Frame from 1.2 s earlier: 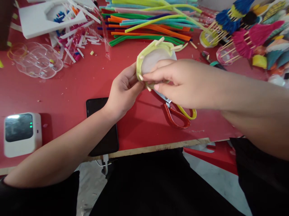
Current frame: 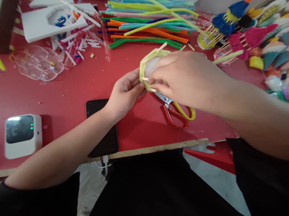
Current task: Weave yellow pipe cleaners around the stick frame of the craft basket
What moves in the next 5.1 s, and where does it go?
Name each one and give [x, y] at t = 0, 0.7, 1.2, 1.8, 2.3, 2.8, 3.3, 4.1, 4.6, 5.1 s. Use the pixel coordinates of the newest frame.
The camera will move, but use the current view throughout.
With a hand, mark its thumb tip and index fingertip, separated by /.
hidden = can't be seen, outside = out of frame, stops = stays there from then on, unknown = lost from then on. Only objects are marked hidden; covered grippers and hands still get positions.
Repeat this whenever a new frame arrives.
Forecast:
small yellow basket with stick frame: [154, 67] [153, 67] [153, 68] [148, 71] [142, 65] [146, 60] [153, 70] [157, 78] stops
blue hot glue gun: hidden hidden hidden hidden [205, 88] [261, 73] [205, 83] [194, 89] [192, 91] [192, 92]
long yellow pipe cleaner: [221, 59] [221, 70] [232, 69] [170, 61] [174, 29] [184, 16] [190, 47] [198, 64] [197, 57] [197, 69]
left hand: [149, 85]/[154, 68] [149, 83]/[151, 71] [150, 82]/[152, 73] [142, 83]/[144, 71] [134, 81]/[134, 68] [139, 79]/[125, 53] [145, 85]/[139, 58] [150, 92]/[148, 66] [148, 94]/[147, 68] [149, 94]/[149, 70]
right hand: [156, 83]/[151, 87] [152, 82]/[147, 89] [157, 76]/[151, 81] unknown

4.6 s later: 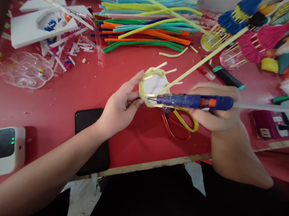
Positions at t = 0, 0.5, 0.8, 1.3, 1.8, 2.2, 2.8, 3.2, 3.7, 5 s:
long yellow pipe cleaner: [201, 63] [201, 78] [197, 80] [196, 80] [198, 77] [196, 82] [196, 81] [196, 81] [197, 79] [199, 81]
left hand: [144, 104]/[143, 75] [145, 104]/[146, 77] [146, 105]/[147, 75] [147, 105]/[146, 76] [149, 103]/[149, 73] [148, 103]/[149, 74] [145, 103]/[147, 73] [145, 103]/[145, 73] [149, 103]/[146, 73] [144, 103]/[149, 69]

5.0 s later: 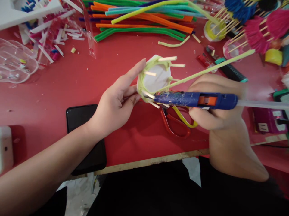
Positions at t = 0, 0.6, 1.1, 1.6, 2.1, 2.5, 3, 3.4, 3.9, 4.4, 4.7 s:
small yellow basket with stick frame: [154, 79] [154, 76] [153, 74] [153, 74] [153, 72] [152, 72] [149, 70] [133, 61] [137, 61] [148, 74] [148, 75]
blue hot glue gun: [197, 100] [196, 100] [194, 100] [191, 101] [192, 98] [194, 97] [192, 95] [217, 93] [209, 100] hidden hidden
long yellow pipe cleaner: [202, 73] [203, 73] [203, 73] [204, 73] [203, 73] [201, 73] [199, 65] [161, 19] [173, 11] [234, 19] [234, 61]
left hand: [141, 98]/[147, 60] [142, 100]/[149, 59] [142, 97]/[148, 57] [141, 96]/[146, 56] [143, 96]/[150, 55] [141, 95]/[144, 56] [141, 94]/[137, 54] [126, 80]/[109, 50] [130, 81]/[114, 50] [140, 89]/[136, 69] [139, 88]/[137, 78]
right hand: [189, 105]/[190, 106] [191, 106]/[191, 105] [190, 105]/[193, 105] [190, 105]/[194, 105] [191, 102]/[197, 104] [194, 103]/[199, 103] [192, 100]/[193, 98] [210, 102]/[209, 88] [224, 96]/[223, 86] [150, 82]/[143, 83] [150, 83]/[143, 88]

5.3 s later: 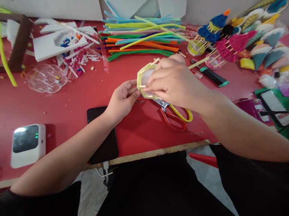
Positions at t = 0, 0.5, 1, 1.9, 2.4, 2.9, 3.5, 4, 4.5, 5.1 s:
long yellow pipe cleaner: [197, 64] [194, 62] [196, 62] [197, 63] [190, 62] [191, 62] [195, 63] [198, 65] [198, 67] [198, 69]
left hand: [148, 91]/[146, 84] [148, 92]/[148, 85] [144, 93]/[147, 86] [146, 95]/[147, 85] [146, 94]/[147, 86] [146, 94]/[148, 89] [150, 101]/[151, 84] [151, 96]/[150, 84] [149, 92]/[147, 78] [150, 92]/[148, 79]
right hand: [144, 89]/[144, 96] [145, 89]/[146, 97] [149, 88]/[147, 95] [154, 89]/[150, 98] [154, 93]/[153, 103] [152, 94]/[154, 103] [153, 92]/[148, 98] [152, 91]/[148, 98] [152, 87]/[143, 91] [154, 86]/[145, 95]

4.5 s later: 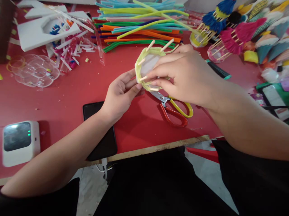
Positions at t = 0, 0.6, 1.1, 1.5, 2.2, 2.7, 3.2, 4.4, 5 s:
small yellow basket with stick frame: [151, 68] [152, 68] [150, 70] [150, 68] [150, 69] [148, 72] [148, 72] [150, 77] [155, 85]
long yellow pipe cleaner: [202, 57] [202, 60] hidden hidden [199, 59] [196, 60] hidden hidden [152, 68]
left hand: [148, 85]/[146, 70] [149, 86]/[147, 71] [147, 86]/[146, 73] [147, 86]/[144, 72] [148, 87]/[146, 77] [148, 91]/[141, 81] [148, 90]/[140, 77] [145, 94]/[145, 85] [149, 99]/[149, 89]
right hand: [152, 81]/[142, 85] [153, 79]/[144, 89] [154, 82]/[148, 91] [155, 82]/[149, 92] [152, 83]/[152, 93] [154, 88]/[152, 97] [153, 88]/[149, 94] unknown

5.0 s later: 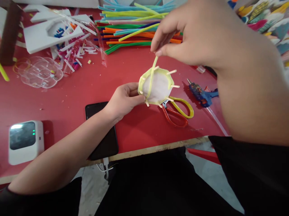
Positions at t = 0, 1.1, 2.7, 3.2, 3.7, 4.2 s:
small yellow basket with stick frame: [156, 86] [150, 78] [152, 78] [152, 81] stops
blue hot glue gun: [202, 94] [241, 94] [177, 87] [180, 87] [181, 88] [183, 86]
long yellow pipe cleaner: [153, 69] [162, 65] [165, 67] [165, 69] stops
left hand: [150, 100]/[150, 90] [145, 95]/[146, 86] [147, 95]/[149, 87] [147, 97]/[149, 88] [148, 97]/[149, 87] [150, 97]/[150, 88]
right hand: [161, 49]/[152, 52] [207, 98]/[206, 92] [183, 90]/[191, 92] [184, 91]/[194, 93] [184, 92]/[195, 91] [186, 91]/[201, 89]

